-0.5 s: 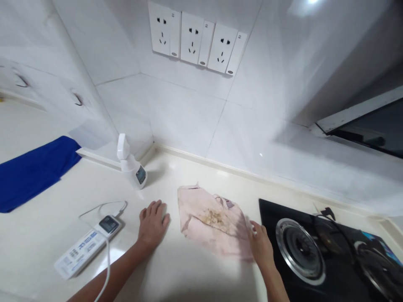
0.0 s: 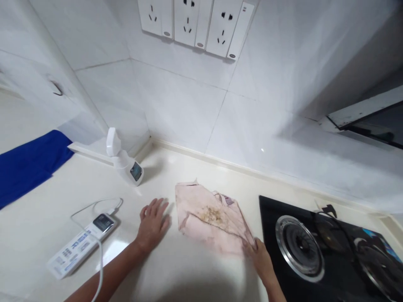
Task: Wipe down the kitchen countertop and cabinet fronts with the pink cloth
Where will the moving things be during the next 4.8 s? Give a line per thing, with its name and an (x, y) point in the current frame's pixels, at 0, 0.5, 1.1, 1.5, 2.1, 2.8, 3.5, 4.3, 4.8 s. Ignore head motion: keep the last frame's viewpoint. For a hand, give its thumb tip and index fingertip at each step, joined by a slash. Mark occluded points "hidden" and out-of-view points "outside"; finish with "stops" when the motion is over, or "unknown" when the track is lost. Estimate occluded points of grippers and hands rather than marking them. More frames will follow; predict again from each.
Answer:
pink cloth: (214, 216) (214, 213) (220, 223) (214, 248) (212, 221) (190, 218) (248, 187) (155, 154) (210, 176)
left hand: (167, 217)/(169, 205) (192, 211)/(196, 212) (179, 239)/(178, 248) (178, 253)/(173, 265) (172, 239)/(176, 231) (154, 226)/(157, 218) (156, 226)/(158, 217) unknown

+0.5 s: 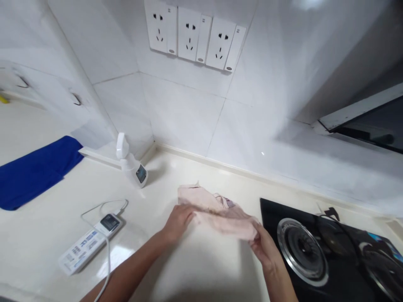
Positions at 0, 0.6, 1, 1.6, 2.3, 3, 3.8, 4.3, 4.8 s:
pink cloth: (215, 214) (221, 224) (215, 249) (213, 223) (192, 218) (249, 190) (159, 158) (211, 179) (198, 175)
left hand: (194, 212)/(198, 213) (181, 237)/(181, 246) (180, 252)/(175, 264) (175, 239)/(179, 232) (158, 227)/(160, 219) (159, 227)/(161, 219) unknown
right hand: (251, 219)/(244, 218) (256, 245)/(251, 242) unknown

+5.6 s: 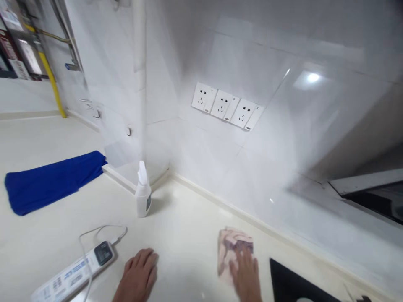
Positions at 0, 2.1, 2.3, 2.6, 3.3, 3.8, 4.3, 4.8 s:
pink cloth: (234, 250) (214, 247) (240, 251) (289, 260) outside outside (269, 291) outside
right hand: (225, 259)/(227, 251) (208, 258)/(212, 251) (245, 261)/(248, 258) (283, 257)/(291, 257) unknown

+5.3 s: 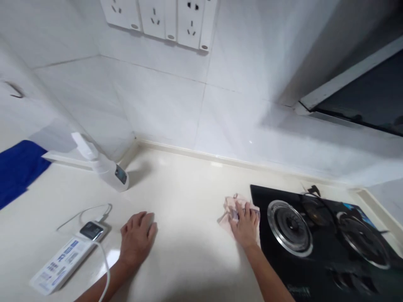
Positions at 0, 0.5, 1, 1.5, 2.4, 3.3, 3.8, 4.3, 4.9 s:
pink cloth: (237, 213) (187, 168) (150, 184) (225, 190) (197, 228) (171, 258) (200, 257) (209, 188) (156, 224)
white power bank with cable: (68, 258) (68, 258) (68, 258) (68, 258) (68, 258) (68, 258) (68, 258) (68, 258) (63, 269)
left hand: (152, 223)/(151, 215) (154, 227)/(154, 219) (151, 228)/(148, 217) (154, 225)/(149, 212) (146, 281)/(153, 258) outside/(165, 262) outside/(196, 258) outside (83, 276)/(75, 260)
right hand: (232, 217)/(237, 204) (180, 175)/(186, 165) (137, 197)/(138, 182) (219, 193)/(221, 184) (191, 243)/(194, 224) (159, 286)/(161, 258) (197, 283)/(202, 261) (203, 191)/(205, 181) (151, 236)/(148, 220)

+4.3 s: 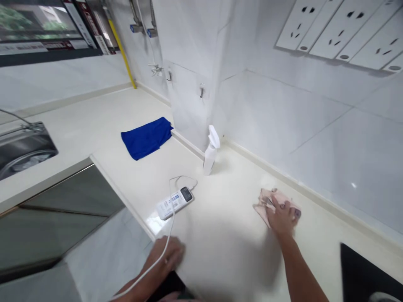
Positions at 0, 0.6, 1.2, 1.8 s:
pink cloth: (277, 208) (220, 211) (184, 207) outside
white power bank with cable: (175, 202) (173, 204) (124, 233) (200, 228)
left hand: (177, 252)/(182, 249) (174, 215)/(172, 201) (130, 243)/(122, 232) (193, 236)/(190, 219)
right hand: (270, 207)/(273, 198) (214, 217)/(214, 203) (171, 218)/(176, 199) outside

